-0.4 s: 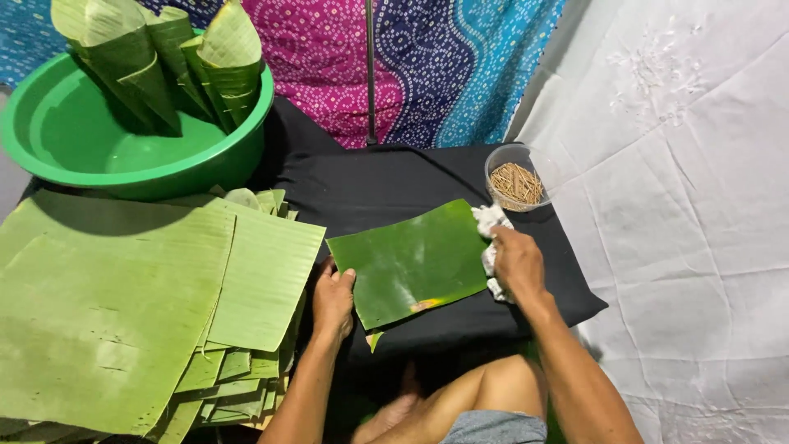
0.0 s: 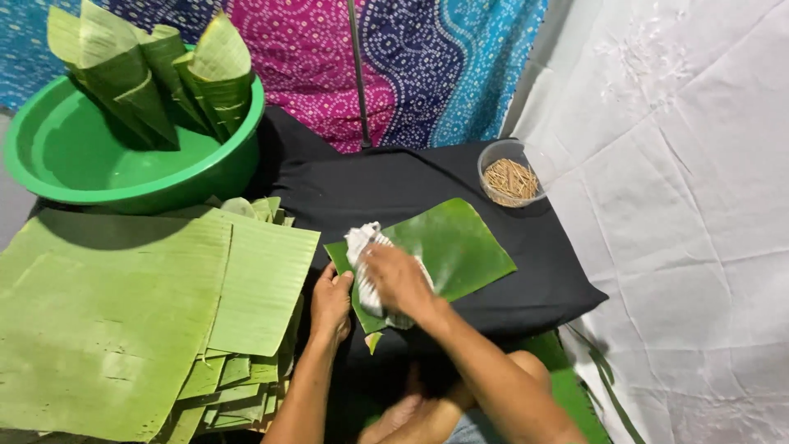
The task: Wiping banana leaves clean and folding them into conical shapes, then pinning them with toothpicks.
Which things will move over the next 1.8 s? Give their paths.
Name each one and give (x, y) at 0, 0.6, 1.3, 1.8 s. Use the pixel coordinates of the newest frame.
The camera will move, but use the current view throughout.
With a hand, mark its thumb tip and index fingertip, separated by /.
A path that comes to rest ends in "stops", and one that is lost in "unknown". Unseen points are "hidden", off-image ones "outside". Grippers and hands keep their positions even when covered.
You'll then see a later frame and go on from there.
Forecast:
rectangular banana leaf piece: (432, 257) (413, 265) (451, 268) (429, 276)
white wiping cloth: (376, 269) (491, 252) (388, 280) (494, 247)
left hand: (348, 275)/(340, 259) (354, 270)/(349, 252) (376, 333)/(395, 324) (378, 332)/(391, 326)
right hand: (364, 270)/(361, 259) (495, 234)/(491, 227) (386, 286)/(378, 270) (497, 257)/(489, 240)

